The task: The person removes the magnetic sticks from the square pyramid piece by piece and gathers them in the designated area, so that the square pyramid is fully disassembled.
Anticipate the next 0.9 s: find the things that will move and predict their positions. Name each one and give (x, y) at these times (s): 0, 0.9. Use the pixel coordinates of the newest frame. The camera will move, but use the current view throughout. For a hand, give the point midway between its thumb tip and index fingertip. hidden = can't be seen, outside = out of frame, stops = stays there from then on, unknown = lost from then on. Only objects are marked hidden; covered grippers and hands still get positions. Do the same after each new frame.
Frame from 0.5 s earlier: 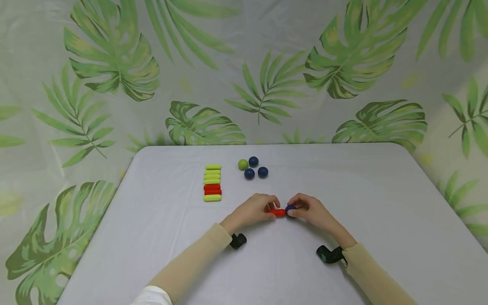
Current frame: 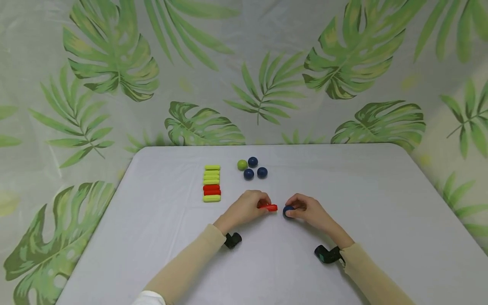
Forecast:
red magnetic stick: (268, 208) (213, 205)
dark blue magnetic ball: (288, 212) (275, 188)
left hand: (271, 208) (217, 204)
right hand: (288, 208) (276, 184)

